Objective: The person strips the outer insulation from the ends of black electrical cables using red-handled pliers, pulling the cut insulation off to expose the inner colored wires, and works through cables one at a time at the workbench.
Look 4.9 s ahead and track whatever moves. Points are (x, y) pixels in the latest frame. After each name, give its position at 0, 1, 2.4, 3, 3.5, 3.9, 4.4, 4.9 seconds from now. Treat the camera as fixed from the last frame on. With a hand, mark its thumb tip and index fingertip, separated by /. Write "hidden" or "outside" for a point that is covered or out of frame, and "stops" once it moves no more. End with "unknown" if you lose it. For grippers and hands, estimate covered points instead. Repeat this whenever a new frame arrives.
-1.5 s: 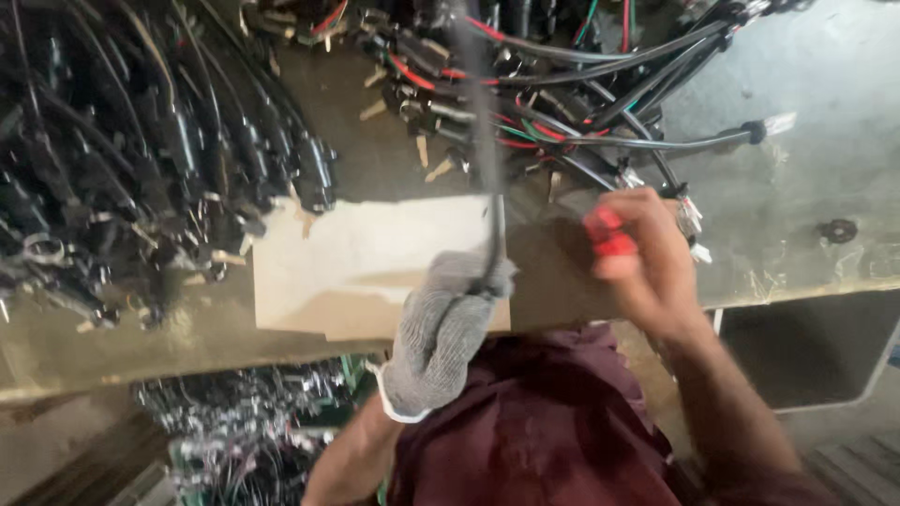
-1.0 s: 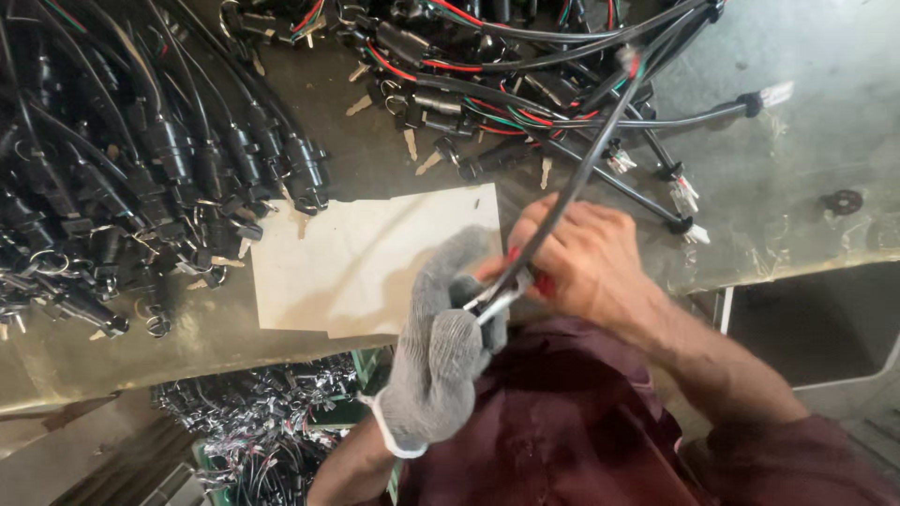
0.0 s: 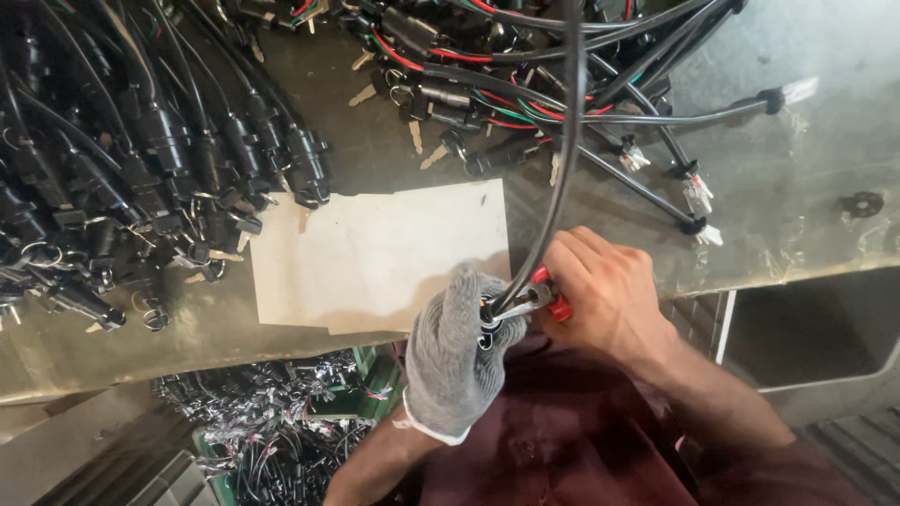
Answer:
red-handled needle-nose pliers: (546, 294) (537, 303) (527, 231) stops
black cable with key switch: (565, 176) (603, 281) hidden hidden hidden hidden hidden hidden
black cable with key switch: (541, 55) (541, 55) (548, 152) (463, 333) (622, 381) (630, 318) (442, 291) (381, 360)
left hand: (510, 318)/(468, 265) (505, 399)/(512, 299) (493, 319)/(516, 278) (354, 310)/(404, 280) (588, 387)/(596, 349) (554, 343)/(566, 322) (482, 302)/(470, 270) (512, 318)/(498, 295)
right hand: (532, 298)/(551, 272) (508, 308)/(521, 278) (622, 182)/(618, 135) (478, 352)/(492, 332) (658, 398)/(576, 335) outside/(882, 200) (510, 289)/(511, 240) (523, 312)/(507, 259)

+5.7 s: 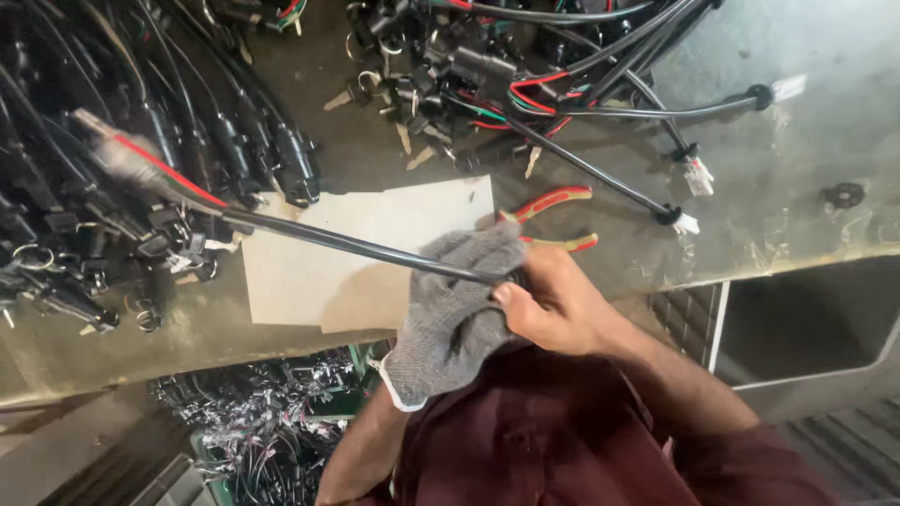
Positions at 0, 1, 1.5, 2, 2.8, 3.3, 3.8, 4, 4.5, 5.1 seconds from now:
red-handled needle-nose pliers: (517, 225) (513, 236) (515, 269) (517, 272) (517, 290) (529, 288) (508, 233) stops
black cable with key switch: (366, 249) (359, 148) (561, 191) (501, 159) (541, 151) (575, 238) (126, 172) hidden hidden hidden
black cable with key switch: (527, 15) (527, 15) (527, 15) (527, 15) (527, 15) (527, 15) (527, 15) (523, 13) (559, 160) (423, 369)
left hand: (512, 312)/(515, 247) (433, 260)/(448, 232) (459, 326)/(456, 265) (500, 324)/(447, 251) (474, 299)/(452, 244) (518, 366)/(503, 265) (196, 256)/(102, 200) (264, 225)/(121, 173) (479, 303)/(500, 276) (373, 374)/(417, 342)
right hand: (502, 297)/(472, 282) (501, 266)/(522, 205) (510, 263)/(510, 240) (519, 282)/(518, 246) (496, 300)/(513, 267) (487, 293)/(515, 268) (498, 228)/(516, 167) (532, 35)/(537, 0) (536, 176)/(568, 136) (466, 388)/(427, 346)

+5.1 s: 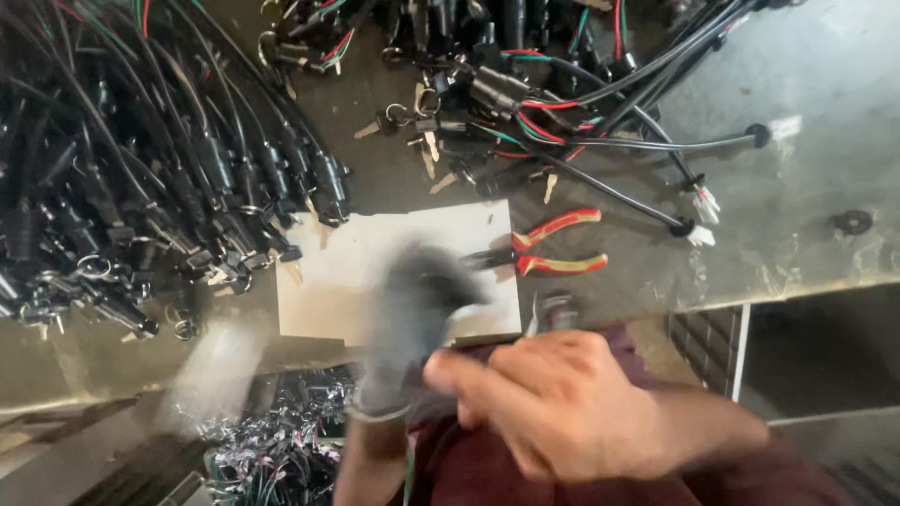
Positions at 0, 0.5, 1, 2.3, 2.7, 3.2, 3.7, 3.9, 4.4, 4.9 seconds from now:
red-handled needle-nose pliers: (526, 253) (526, 253) (526, 253) (526, 253) (526, 253) (526, 253) (536, 210) (548, 224) (531, 297) (532, 293)
black cable with key switch: (443, 379) (542, 383) (626, 345) (391, 230) (397, 233) (402, 252) (380, 161) (479, 165) (604, 251) (546, 182)
left hand: (393, 388)/(435, 359) (552, 384)/(559, 365) (558, 376)/(562, 372) (512, 310)/(480, 258) (531, 332)/(527, 270) (517, 344)/(517, 326) (433, 277)/(450, 246) (459, 290)/(478, 267) (490, 348)/(494, 280) (517, 340)/(466, 259)
right hand: (484, 400)/(448, 358) (573, 413)/(520, 392) outside/(801, 294) (530, 299)/(511, 267) (524, 313)/(496, 296) (511, 345)/(487, 332) (522, 258)/(553, 197) (533, 260)/(559, 209) (505, 295)/(525, 272) (526, 299)/(519, 260)

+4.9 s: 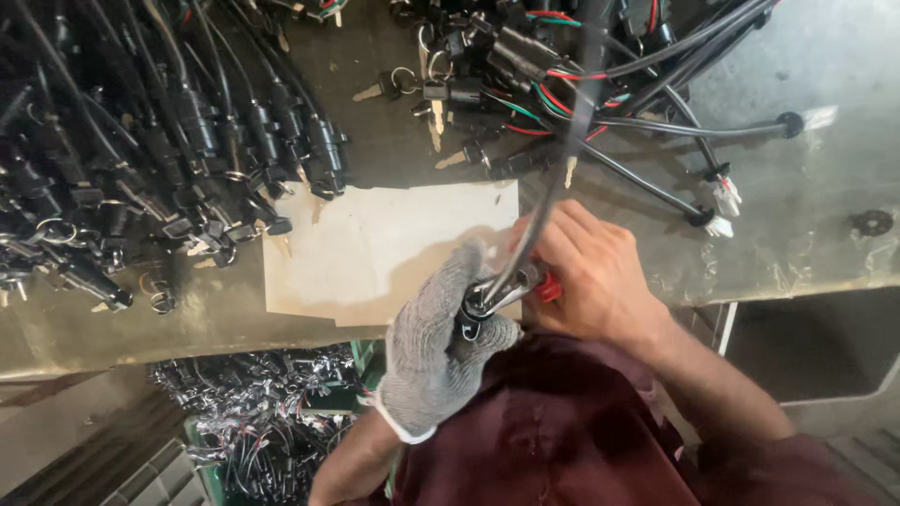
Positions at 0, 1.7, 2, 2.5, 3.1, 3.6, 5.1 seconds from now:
red-handled needle-nose pliers: (539, 280) (529, 243) (539, 233) stops
black cable with key switch: (562, 162) (241, 192) hidden hidden hidden hidden hidden
black cable with key switch: (640, 63) (640, 63) (658, 61) (490, 158) (470, 426) (572, 323) (370, 268)
left hand: (519, 327)/(471, 240) (260, 293)/(270, 221) (382, 230)/(329, 162) (493, 305)/(518, 302) (418, 376)/(424, 331) (512, 340)/(522, 326) (527, 308)/(498, 263)
right hand: (528, 284)/(525, 244) (508, 280)/(530, 213) (592, 72)/(586, 50) (546, 229)/(591, 173) (511, 421)/(506, 387) (602, 389)/(552, 313) (549, 299)/(518, 255)

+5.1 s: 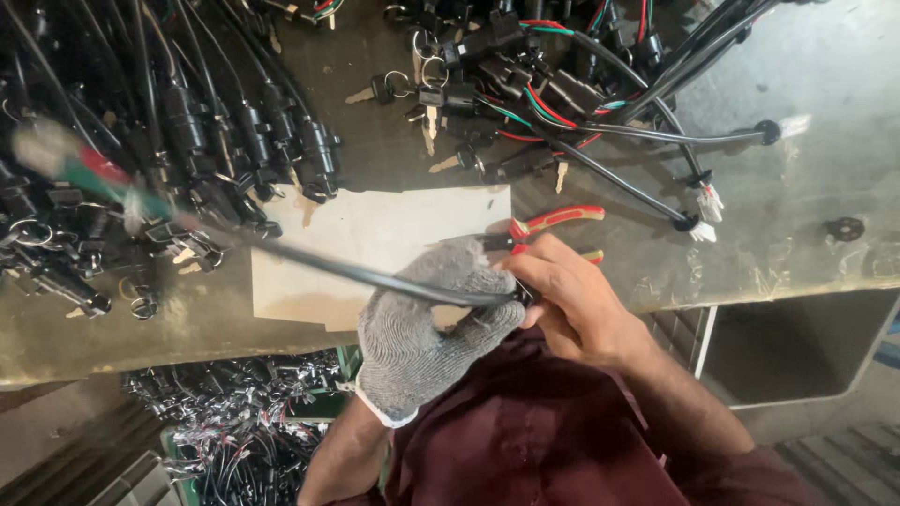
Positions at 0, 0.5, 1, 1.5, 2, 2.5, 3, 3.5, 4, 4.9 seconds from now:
red-handled needle-nose pliers: (523, 238) (523, 238) (523, 238) (523, 238) (527, 242) (539, 280) (533, 282) (537, 296) (534, 300) (530, 237)
black cable with key switch: (359, 274) (386, 253) (372, 261) (414, 168) (488, 138) (569, 205) (586, 215) (534, 175) (551, 170) (234, 198)
left hand: (516, 314)/(487, 270) (517, 296)/(507, 258) (515, 336)/(520, 274) (496, 285)/(506, 256) (467, 291)/(482, 268) (480, 325)/(495, 267) (505, 325)/(503, 256) (491, 320)/(462, 269) (507, 328)/(473, 258) (314, 272)/(261, 204)
right hand: (538, 305)/(507, 261) (522, 291)/(507, 265) (512, 319)/(474, 307) (508, 276)/(505, 240) (513, 267)/(537, 220) (512, 285)/(529, 258) (493, 282)/(533, 267) (523, 298)/(546, 279) (507, 307)/(537, 282) (502, 271)/(536, 213)

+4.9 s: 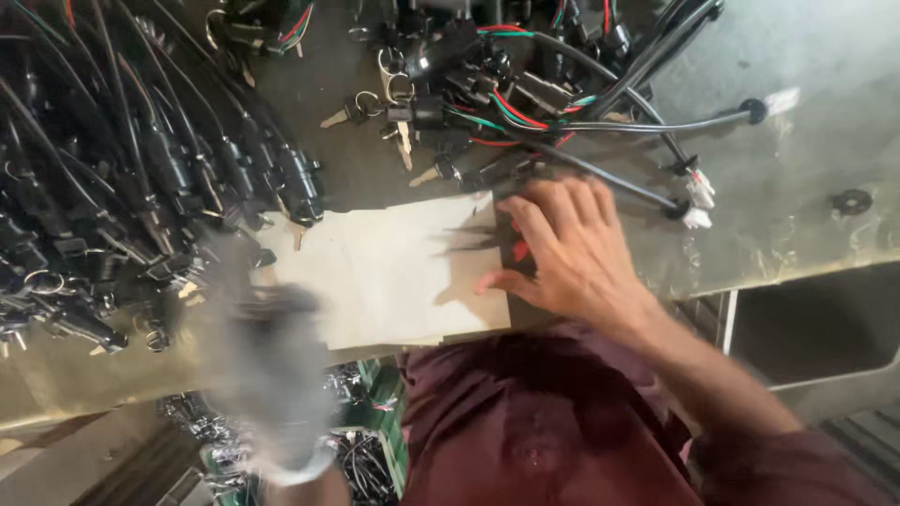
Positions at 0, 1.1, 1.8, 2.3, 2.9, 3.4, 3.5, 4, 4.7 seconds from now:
black cable with key switch: (643, 128) (528, 236) (372, 287) (607, 358) (397, 319) (362, 239) (382, 198) (369, 249) (389, 167)
left hand: (303, 295)/(243, 236) (478, 310)/(490, 281) (480, 326)/(482, 316) (564, 395)/(562, 369) (480, 316)/(465, 292) (495, 313)/(456, 254) (488, 317)/(439, 243) (504, 324)/(503, 270) (480, 291)/(485, 246)
right hand: (496, 275)/(522, 215) (502, 291)/(498, 310) (483, 356)/(503, 302) outside/(811, 397) (504, 298)/(490, 259) (506, 305)/(496, 257) (512, 295)/(491, 259) (509, 309)/(480, 291) (505, 283)/(505, 245)

